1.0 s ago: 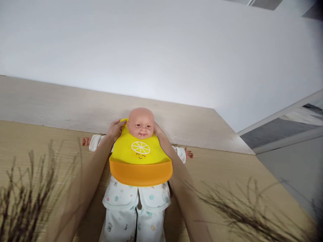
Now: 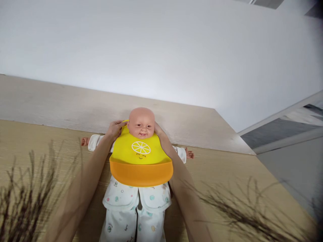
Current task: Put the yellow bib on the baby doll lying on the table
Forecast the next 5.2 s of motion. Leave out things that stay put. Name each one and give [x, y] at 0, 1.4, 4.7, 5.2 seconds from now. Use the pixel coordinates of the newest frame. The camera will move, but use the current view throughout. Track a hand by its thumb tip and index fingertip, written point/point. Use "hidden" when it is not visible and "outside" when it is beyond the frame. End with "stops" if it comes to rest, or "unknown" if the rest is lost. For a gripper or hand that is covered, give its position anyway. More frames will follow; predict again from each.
left hand: [129, 123]/[128, 123] [129, 123]/[126, 125] [128, 126]/[121, 129] [126, 125]/[121, 127]
right hand: [149, 126]/[147, 123] [143, 122]/[146, 124] unknown

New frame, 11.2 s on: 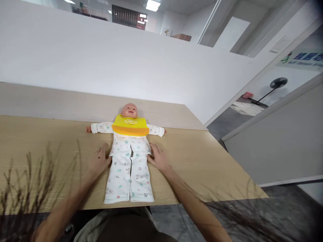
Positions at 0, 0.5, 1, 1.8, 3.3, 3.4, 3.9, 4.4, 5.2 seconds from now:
left hand: [109, 155]/[107, 146] [108, 149]/[110, 142] [107, 150]/[112, 144] [116, 183]/[125, 181] [123, 202]/[127, 194] [122, 200]/[126, 193] [123, 200]/[128, 191] [122, 204]/[134, 193] [102, 177]/[107, 168]
right hand: [150, 155]/[148, 145] [151, 151]/[150, 144] [150, 152]/[147, 142] [143, 163]/[137, 160] [132, 213]/[129, 195] [132, 213]/[128, 193] [134, 208]/[128, 188] [131, 211]/[125, 192] [149, 196]/[146, 189]

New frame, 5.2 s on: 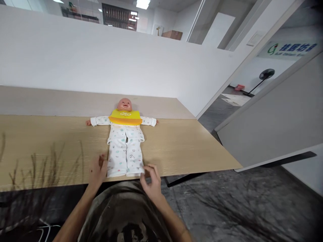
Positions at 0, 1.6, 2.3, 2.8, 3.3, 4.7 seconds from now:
left hand: [104, 162]/[108, 155] [101, 133]/[102, 132] unknown
right hand: [144, 172]/[141, 167] [147, 134]/[144, 132] [139, 111]/[139, 112] [133, 108]/[132, 109] [133, 109]/[131, 109] [156, 120]/[156, 121]

